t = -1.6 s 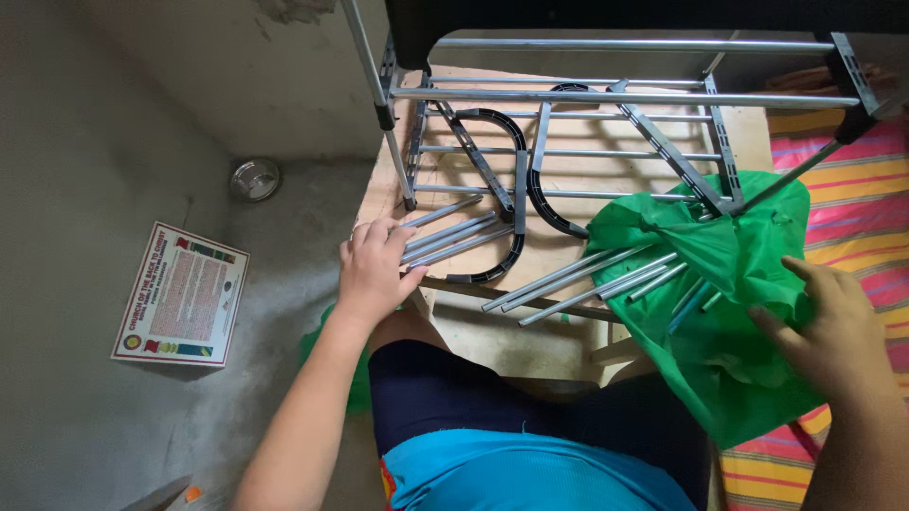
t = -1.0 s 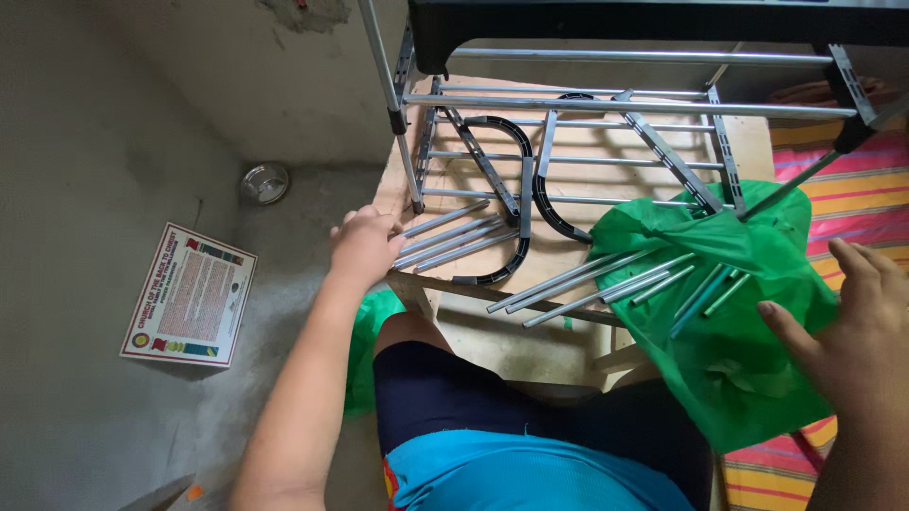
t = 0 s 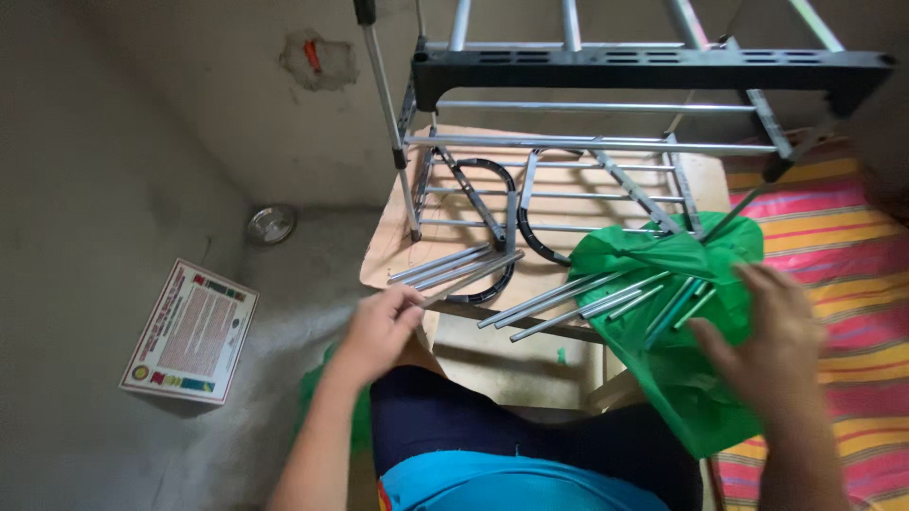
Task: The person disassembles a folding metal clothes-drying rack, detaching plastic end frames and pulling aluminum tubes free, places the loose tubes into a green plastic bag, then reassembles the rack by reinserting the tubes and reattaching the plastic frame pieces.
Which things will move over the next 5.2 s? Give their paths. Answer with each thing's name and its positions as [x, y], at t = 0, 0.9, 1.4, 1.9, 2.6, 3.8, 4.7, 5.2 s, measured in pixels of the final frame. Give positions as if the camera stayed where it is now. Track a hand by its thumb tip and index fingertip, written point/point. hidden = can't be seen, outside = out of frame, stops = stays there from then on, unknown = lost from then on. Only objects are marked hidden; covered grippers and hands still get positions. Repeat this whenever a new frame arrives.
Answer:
short aluminum tube: [472, 278] [681, 303] [906, 220] outside hidden outside outside outside
left hand: [419, 310]/[416, 300] [609, 320]/[595, 291] [739, 249]/[730, 241] outside outside outside outside outside
right hand: [693, 322]/[741, 267] [658, 315]/[647, 301] [856, 231]/[843, 215] outside unknown

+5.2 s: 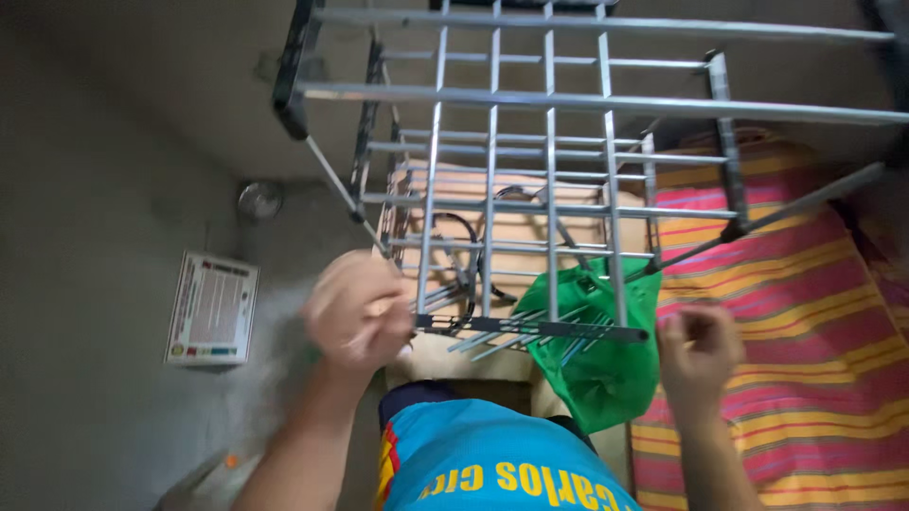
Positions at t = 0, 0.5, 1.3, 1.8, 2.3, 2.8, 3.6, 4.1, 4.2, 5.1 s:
short aluminum tube: hidden [437, 287] [445, 283] [420, 309] [626, 422] [711, 427] outside outside outside outside
pair of short aluminum tubes: [433, 298] [433, 298] [440, 284] [413, 325] [627, 471] [691, 497] outside outside outside outside
left hand: [409, 292]/[401, 282] [429, 310]/[423, 292] [428, 291]/[428, 289] [401, 341]/[398, 335] [596, 448]/[591, 429] [650, 461]/[644, 450] [897, 258]/[877, 249] [908, 157]/[879, 154] outside/[888, 125] outside
right hand: [674, 316]/[681, 318] [529, 349]/[532, 339] [530, 341]/[530, 332] [554, 360]/[555, 343] [618, 441]/[606, 406] [675, 452]/[683, 414] [892, 234]/[877, 221] outside outside outside

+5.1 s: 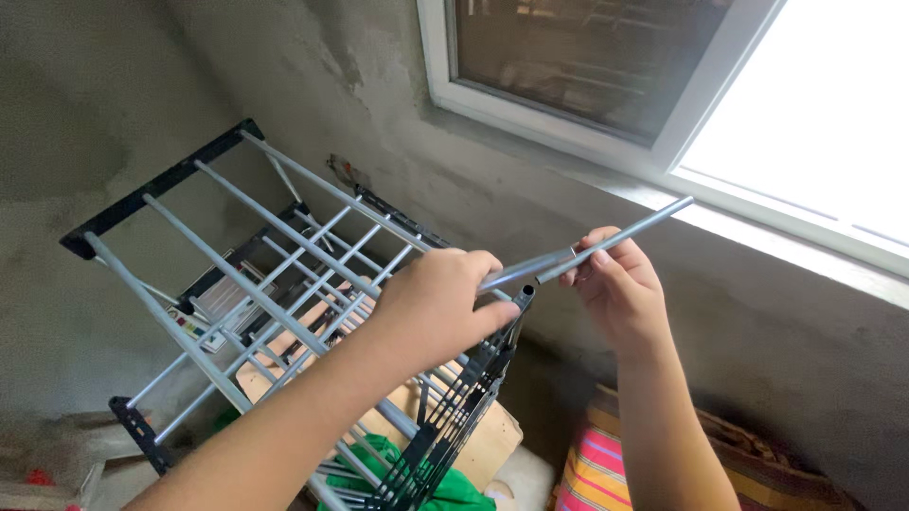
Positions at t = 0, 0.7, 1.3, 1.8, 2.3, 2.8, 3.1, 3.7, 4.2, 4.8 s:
short aluminum tube: [615, 240] [627, 207] [580, 200] [590, 207] [583, 214] [568, 226] [575, 249] stops
pair of short aluminum tubes: [511, 275] [505, 262] [474, 230] [486, 246] [481, 247] [473, 246] [420, 210] outside outside outside
metal rack with black plastic ends: [320, 319] [320, 319] [320, 319] [320, 319] [320, 319] [320, 319] [320, 319] [343, 300] [354, 310] [351, 324]
left hand: [513, 313]/[493, 282] [510, 291]/[489, 274] [466, 246]/[456, 240] [472, 261]/[461, 258] [469, 265]/[458, 260] [462, 260]/[457, 255] [435, 207]/[433, 200] outside/[269, 487] [412, 479]/[398, 445] [369, 499]/[364, 453]
right hand: [600, 256]/[586, 244] [572, 265]/[574, 251] [548, 266]/[553, 252] [549, 269]/[554, 257] [538, 271]/[543, 264] [527, 280]/[529, 273] [521, 282]/[512, 277] [555, 276]/[503, 268] [570, 258]/[552, 266] [590, 266]/[578, 274]

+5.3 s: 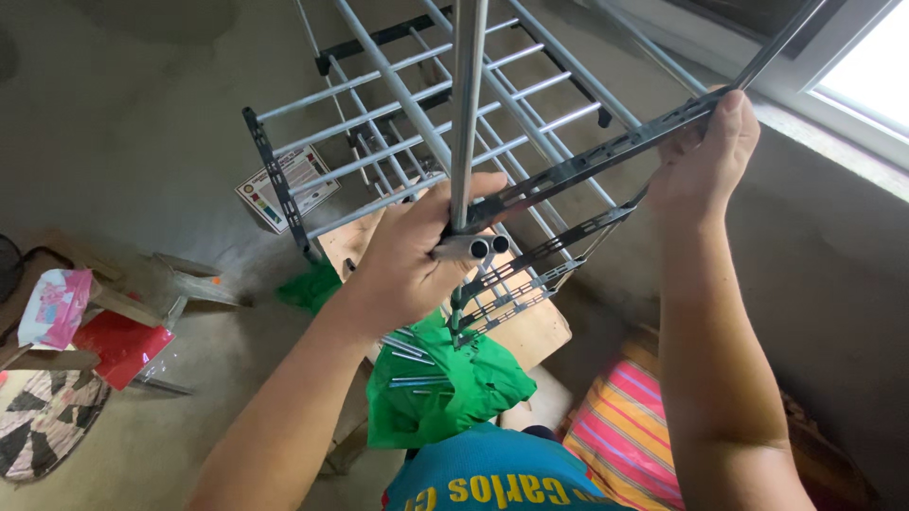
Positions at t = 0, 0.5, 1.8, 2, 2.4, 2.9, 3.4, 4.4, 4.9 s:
metal rack with black plastic ends: [462, 135] [459, 134] [475, 146] [486, 138] [482, 138] [483, 148] [481, 131] [479, 128] [482, 123]
curved black plastic handle: hidden hidden hidden hidden [421, 211] hidden hidden hidden [372, 285]
left hand: [482, 246]/[495, 181] [494, 248]/[507, 180] [400, 279]/[399, 278] [403, 251]/[400, 250] [391, 254]/[391, 249] [483, 245]/[475, 259] [431, 273]/[427, 273] [441, 249]/[435, 248] [343, 299]/[343, 303]
right hand: [736, 101]/[706, 131] [735, 117]/[701, 142] [777, 155]/[731, 149] [761, 161]/[745, 149] [738, 156]/[715, 175] [728, 169]/[734, 162] [706, 173]/[708, 169] [695, 180]/[697, 192] [684, 174]/[677, 177]

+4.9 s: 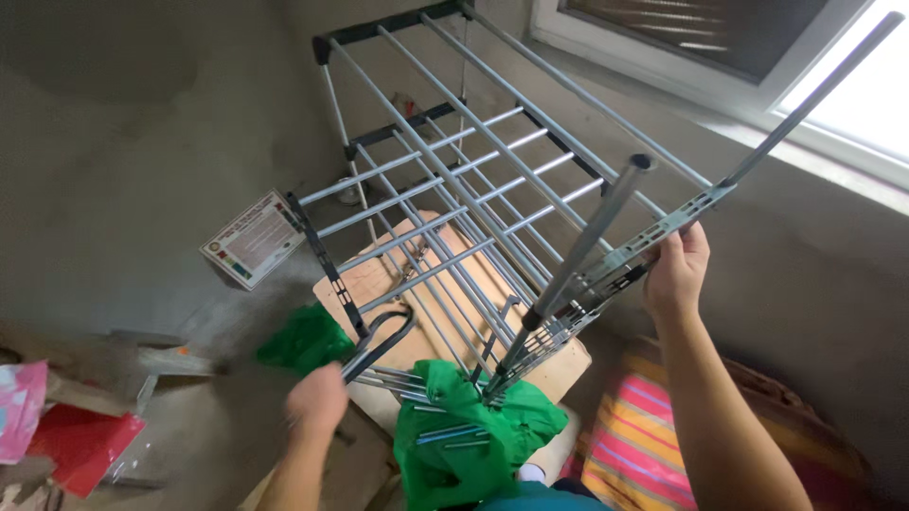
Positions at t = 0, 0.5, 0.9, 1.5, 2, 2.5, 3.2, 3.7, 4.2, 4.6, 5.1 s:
pair of short aluminum tubes: hidden hidden [371, 161] [393, 137] [410, 119] [441, 150] [342, 375] hidden hidden hidden hidden
metal rack with black plastic ends: [483, 199] [474, 205] [484, 215] [488, 216] [485, 214] [489, 213] [477, 211] [503, 210] [489, 217] [484, 211] [482, 201]
curved black plastic handle: [366, 358] [80, 384] [463, 141] [550, 170] [490, 113] [481, 149] [489, 153] stops
curved black plastic handle: hidden [96, 333] [467, 121] [528, 187] [517, 190] stops
straight black slotted plastic bar: [411, 270] [411, 270] [411, 270] [411, 270] [411, 270] [411, 270] [411, 270] [417, 247] [402, 286] [387, 324] [363, 385]
straight black slotted plastic bar: [496, 335] [496, 335] [496, 335] [496, 335] [496, 335] [496, 335] [496, 335] [496, 335] [494, 322] [493, 308] [375, 360]
left hand: [336, 377]/[336, 381] [113, 477]/[82, 447] [399, 215]/[383, 182] [516, 217]/[491, 196] [428, 148]/[413, 160] [453, 178]/[436, 173] [356, 371]/[347, 371] [422, 284]/[411, 280] [493, 351]/[477, 318] [482, 329]/[473, 326] [350, 415]/[344, 404]
right hand: [668, 223]/[663, 226] [658, 227]/[650, 231] [653, 230]/[648, 234] [653, 231]/[647, 238] [652, 231]/[646, 238] [657, 232]/[649, 234] [671, 234]/[667, 227] [680, 238]/[682, 240] [671, 238]/[674, 243] [665, 235]/[669, 248] [651, 238]/[655, 228]

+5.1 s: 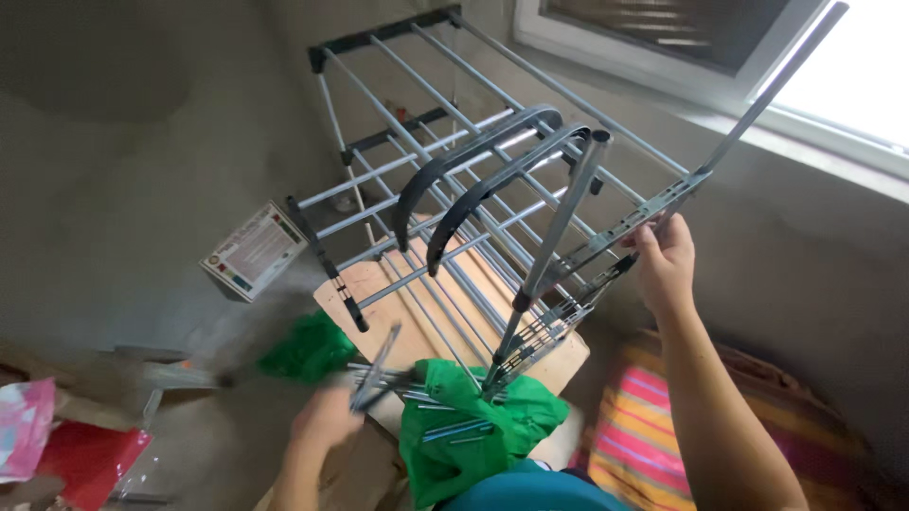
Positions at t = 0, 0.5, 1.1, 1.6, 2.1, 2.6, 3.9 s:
pair of short aluminum tubes: hidden [202, 433] [542, 132] [541, 138] [511, 163] [497, 177] [479, 391]
metal rack with black plastic ends: [476, 199] [466, 202] [477, 213] [466, 215] [466, 214] [475, 213] [488, 233]
straight black slotted plastic bar: [369, 386] [276, 443] [591, 173] [585, 205] [568, 231] stops
straight black slotted plastic bar: [379, 362] [251, 352] [579, 91] [601, 91] [586, 147] [548, 177] [515, 212]
left hand: [357, 418]/[350, 408] [259, 468]/[265, 462] [515, 201]/[489, 178] [526, 187]/[501, 174] [491, 211]/[475, 195] [483, 223]/[461, 203] [509, 378]/[474, 353]
right hand: [640, 225]/[644, 215] [631, 215]/[630, 217] [622, 225]/[622, 229] [620, 228]/[620, 233] [616, 232]/[616, 236] [624, 228]/[618, 239] [719, 152]/[641, 157]

